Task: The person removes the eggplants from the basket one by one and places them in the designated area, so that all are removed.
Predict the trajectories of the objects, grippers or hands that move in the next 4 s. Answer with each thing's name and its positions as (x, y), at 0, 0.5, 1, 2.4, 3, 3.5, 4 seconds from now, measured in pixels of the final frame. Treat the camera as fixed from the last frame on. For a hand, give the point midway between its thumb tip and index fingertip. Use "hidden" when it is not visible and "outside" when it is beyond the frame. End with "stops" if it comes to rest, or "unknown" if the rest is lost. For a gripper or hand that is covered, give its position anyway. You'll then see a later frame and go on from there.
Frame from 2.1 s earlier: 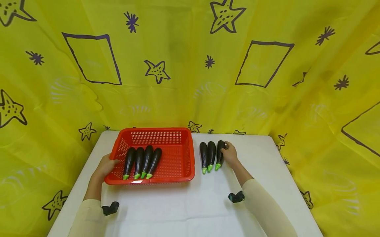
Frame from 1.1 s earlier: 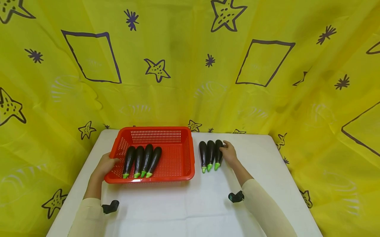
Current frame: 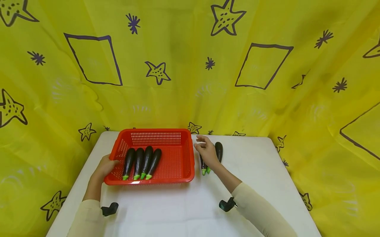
right hand: (198, 140) (182, 145) (170, 148) (162, 150) (160, 156) (160, 154) (161, 153)

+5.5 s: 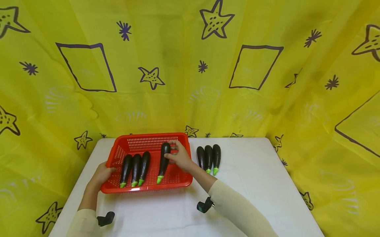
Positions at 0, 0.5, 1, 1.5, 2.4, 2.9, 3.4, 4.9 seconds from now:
dark purple eggplant with green stem: (164, 161) (171, 158) (184, 155) (200, 154) (220, 155) (225, 157) stops
right hand: (168, 149) (175, 145) (189, 142) (207, 142) (228, 146) (232, 148) (231, 149) (227, 142)

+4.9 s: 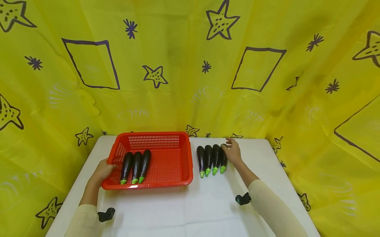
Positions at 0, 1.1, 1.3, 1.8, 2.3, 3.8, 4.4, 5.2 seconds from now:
right hand: (227, 142) (197, 144) (193, 144) (179, 146) (169, 149) (154, 152) (149, 154) (149, 155)

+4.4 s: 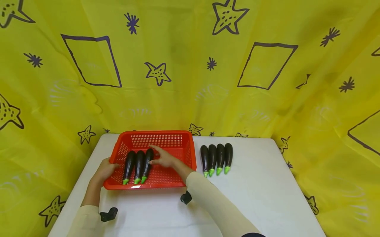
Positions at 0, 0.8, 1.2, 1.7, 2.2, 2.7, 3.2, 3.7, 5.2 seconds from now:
dark purple eggplant with green stem: (147, 165) (149, 165) (149, 165) (151, 164) (159, 162) (166, 160) (172, 158) (177, 158) (209, 160)
right hand: (151, 154) (152, 154) (151, 154) (153, 154) (161, 151) (168, 149) (175, 145) (180, 145) (214, 148)

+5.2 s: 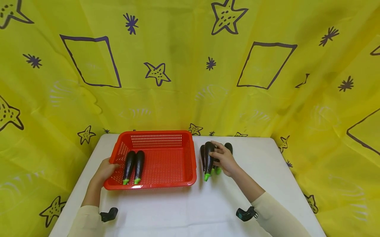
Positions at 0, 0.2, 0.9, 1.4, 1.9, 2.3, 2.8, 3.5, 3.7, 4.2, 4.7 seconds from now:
dark purple eggplant with green stem: (209, 159) (212, 160) (223, 162) (229, 162) (234, 161) (237, 160) (238, 158) stops
right hand: (214, 148) (218, 148) (229, 152) (235, 152) (241, 152) (244, 151) (244, 149) stops

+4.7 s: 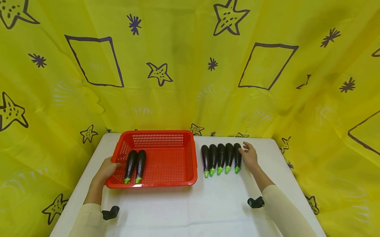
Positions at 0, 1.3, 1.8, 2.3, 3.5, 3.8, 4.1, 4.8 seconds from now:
right hand: (245, 147) (211, 149) (198, 149) (185, 149) (161, 151) (157, 151) (153, 151) (147, 152)

